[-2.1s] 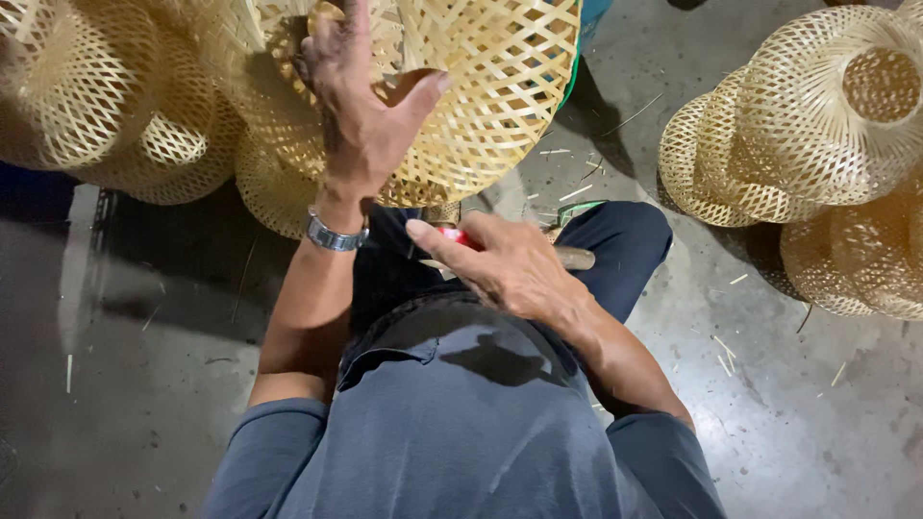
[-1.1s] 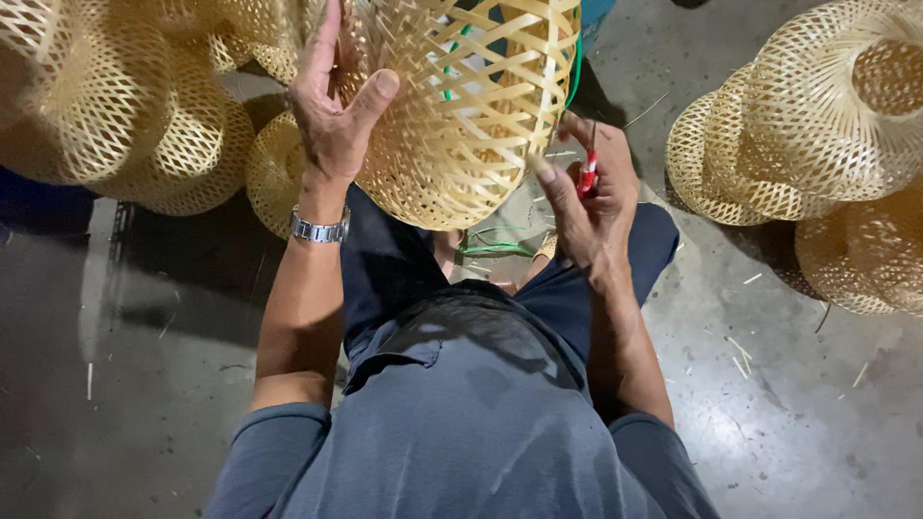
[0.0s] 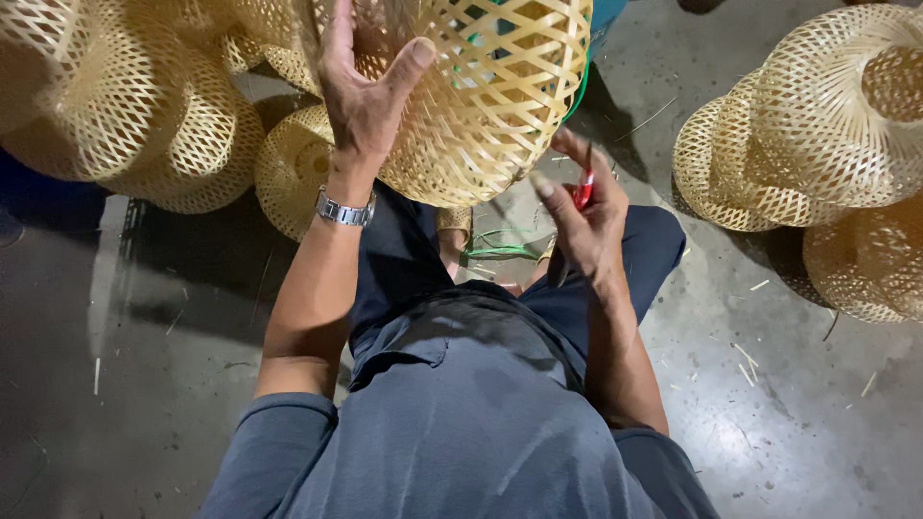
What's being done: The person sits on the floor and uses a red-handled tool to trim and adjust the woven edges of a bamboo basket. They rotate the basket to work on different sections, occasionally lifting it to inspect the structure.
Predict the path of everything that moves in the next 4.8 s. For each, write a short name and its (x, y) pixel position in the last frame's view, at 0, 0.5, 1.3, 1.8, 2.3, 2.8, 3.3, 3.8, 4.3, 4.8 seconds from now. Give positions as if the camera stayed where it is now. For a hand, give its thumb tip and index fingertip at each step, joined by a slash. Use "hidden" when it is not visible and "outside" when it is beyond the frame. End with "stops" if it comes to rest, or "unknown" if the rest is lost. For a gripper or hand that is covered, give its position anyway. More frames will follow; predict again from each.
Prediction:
large woven bamboo basket: (447, 72) (424, 48) (395, 57) (408, 70) (411, 73) (418, 79) (428, 67) (383, 74) (370, 68) (379, 67)
red-handled knife: (584, 190) (582, 214) (576, 141) (545, 129) (564, 155) (586, 157) (604, 159) (574, 163) (537, 144) (548, 167)
left hand: (423, 62)/outside (458, 77)/outside (485, 94)/outside (488, 135)/(418, 3) (484, 140)/(425, 7) (500, 149)/outside (501, 158)/outside (486, 80)/outside (484, 87)/outside (479, 89)/outside
right hand: (541, 181)/(565, 134) (608, 140)/(605, 101) (569, 143)/(588, 100) (529, 151)/(566, 62) (530, 147)/(521, 75) (678, 91)/(709, 43) (574, 150)/(572, 122) (567, 169)/(593, 128) (519, 159)/(567, 79) (512, 150)/(513, 93)

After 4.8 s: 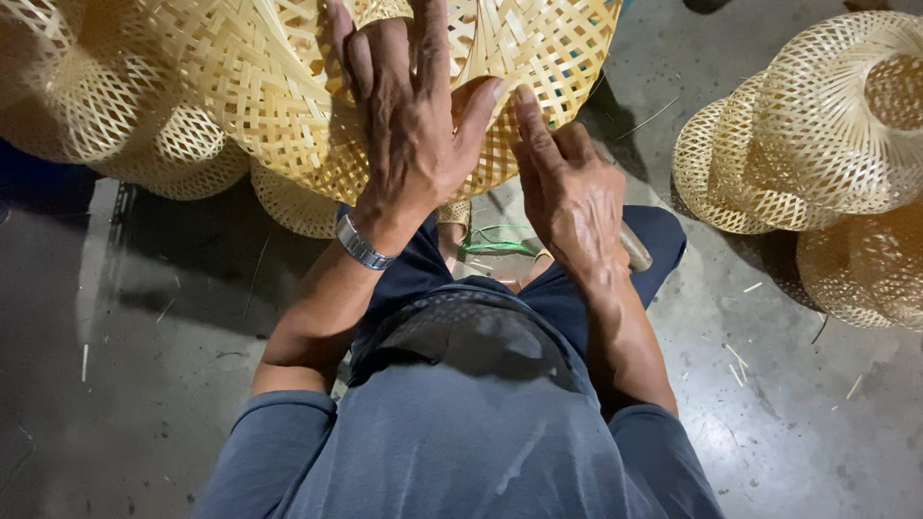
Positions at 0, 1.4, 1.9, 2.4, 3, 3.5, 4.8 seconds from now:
large woven bamboo basket: (387, 58) (389, 60) (384, 69) (404, 71) (385, 58) (396, 63) (450, 94)
red-handled knife: (555, 166) (543, 126) (554, 164) hidden hidden (528, 146) (613, 169)
left hand: (488, 84)/outside (489, 96)/(428, 0) (494, 93)/(426, 7) (497, 97)/(423, 4) (483, 81)/outside (498, 87)/outside (482, 92)/outside
right hand: (519, 148)/(523, 89) (531, 142)/(564, 73) (526, 150)/(530, 95) (515, 160)/(515, 120) (577, 155)/(636, 99) (503, 143)/(542, 75) (543, 179)/(588, 117)

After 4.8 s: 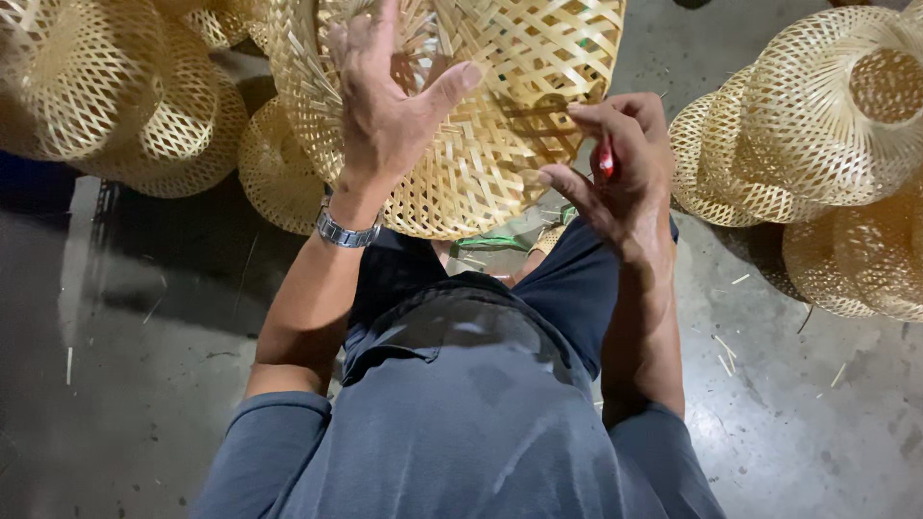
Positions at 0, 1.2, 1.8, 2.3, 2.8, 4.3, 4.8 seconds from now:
large woven bamboo basket: (440, 87) (439, 109) (422, 108) (421, 99) (424, 79) (405, 59) (409, 60)
red-handled knife: (604, 163) (540, 156) (516, 158) (549, 172) (588, 152) (585, 138) (597, 140)
left hand: (473, 85)/outside (497, 104)/(436, 25) (483, 106)/(430, 33) (475, 95)/(414, 10) (457, 89)/outside (473, 123)/(378, 15) (452, 114)/(357, 11)
right hand: (535, 173)/(579, 110) (504, 173)/(526, 130) (484, 172)/(499, 137) (512, 158)/(532, 139) (567, 139)/(552, 118) (563, 126)/(558, 111) (582, 123)/(564, 77)

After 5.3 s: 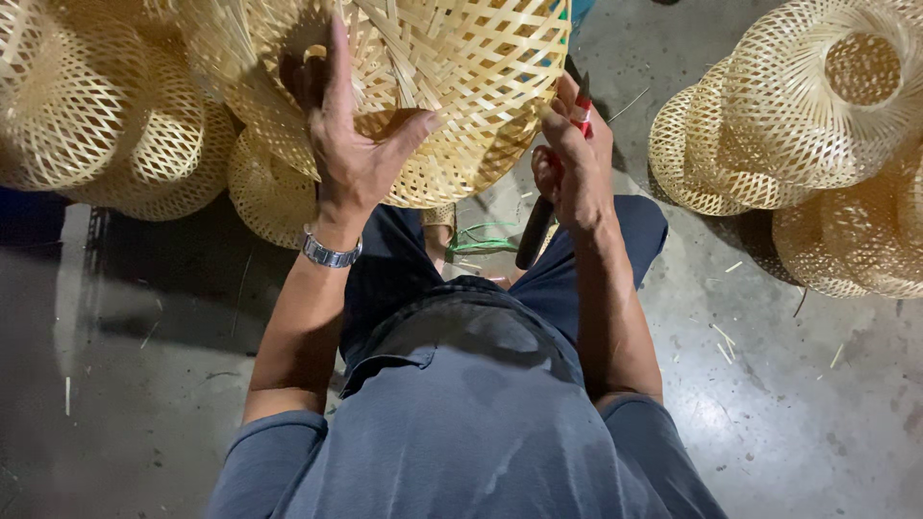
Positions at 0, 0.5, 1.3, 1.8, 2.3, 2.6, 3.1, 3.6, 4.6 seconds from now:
large woven bamboo basket: (382, 65) (373, 61) (355, 62) (356, 65) (354, 63) (356, 60) (404, 56) (385, 61) (352, 63)
red-handled knife: (577, 123) (577, 118) (556, 116) (558, 118) (556, 114) (554, 114) (560, 164) (570, 133) (506, 123)
left hand: (435, 128)/(332, 34) (439, 138)/(340, 41) (460, 114)/(342, 32) (471, 115)/(357, 27) (474, 117)/(356, 37) (470, 123)/(358, 45) (415, 93)/(298, 5) (429, 67)/outside (452, 85)/(303, 15)
right hand: (552, 112)/(537, 74) (554, 113)/(533, 88) (527, 113)/(528, 88) (517, 113)/(544, 56) (521, 118)/(555, 55) (518, 120)/(543, 62) (512, 146)/(558, 71) (570, 143)/(591, 87) (498, 139)/(520, 75)

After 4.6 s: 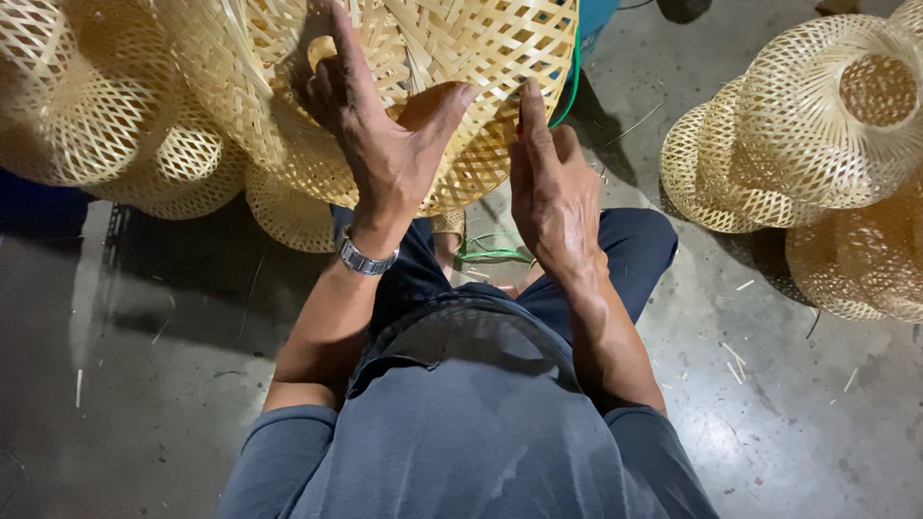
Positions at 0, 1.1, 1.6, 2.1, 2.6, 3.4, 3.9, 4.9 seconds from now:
large woven bamboo basket: (378, 72) (403, 80) (405, 87) (418, 90) (397, 69) (388, 66) (400, 80) (379, 74)
red-handled knife: (524, 133) (558, 161) (592, 144) (627, 125) (562, 152) (565, 142) (562, 150) (558, 165)
left hand: (472, 94)/(335, 26) (456, 96)/(333, 16) (458, 98)/(348, 5) (449, 114)/(363, 7) (465, 119)/(358, 15) (477, 118)/(366, 0) (467, 126)/(371, 12) (468, 109)/(384, 0)
right hand: (515, 148)/(539, 87) (548, 163)/(590, 95) (526, 166)/(541, 100) (608, 129)/(649, 71) (551, 164)/(609, 87) (557, 153)/(580, 88) (553, 157)/(560, 110) (540, 166)/(591, 99)

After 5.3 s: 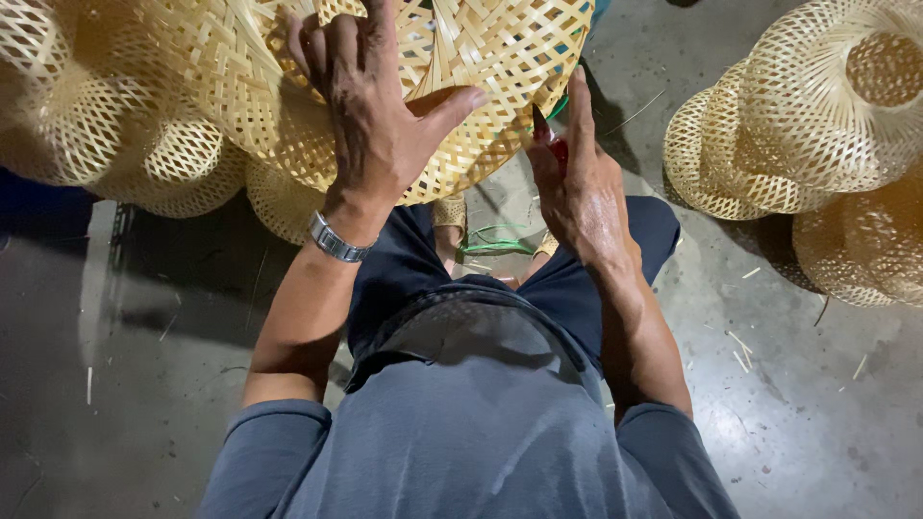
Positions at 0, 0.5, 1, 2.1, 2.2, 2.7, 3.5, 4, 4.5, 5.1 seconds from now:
large woven bamboo basket: (369, 61) (371, 59) (372, 59) (414, 59) (412, 59) (431, 72) (464, 77) (452, 74) (440, 73) (435, 66)
red-handled knife: (555, 148) (545, 136) hidden (558, 140) (563, 139) (582, 151) (610, 168) (593, 172) (588, 157) (586, 150)
left hand: (468, 103)/outside (475, 105)/outside (479, 97)/(372, 1) (449, 112)/outside (448, 111)/outside (436, 113)/outside (443, 121)/outside (459, 95)/outside (466, 94)/outside (478, 108)/outside
right hand: (538, 149)/(588, 74) (533, 147)/(567, 66) (481, 185)/(471, 133) (544, 145)/(608, 73) (547, 142)/(610, 69) (556, 149)/(559, 98) (584, 162)/(580, 117) (557, 158)/(572, 117) (571, 147)/(563, 114) (576, 145)/(555, 136)

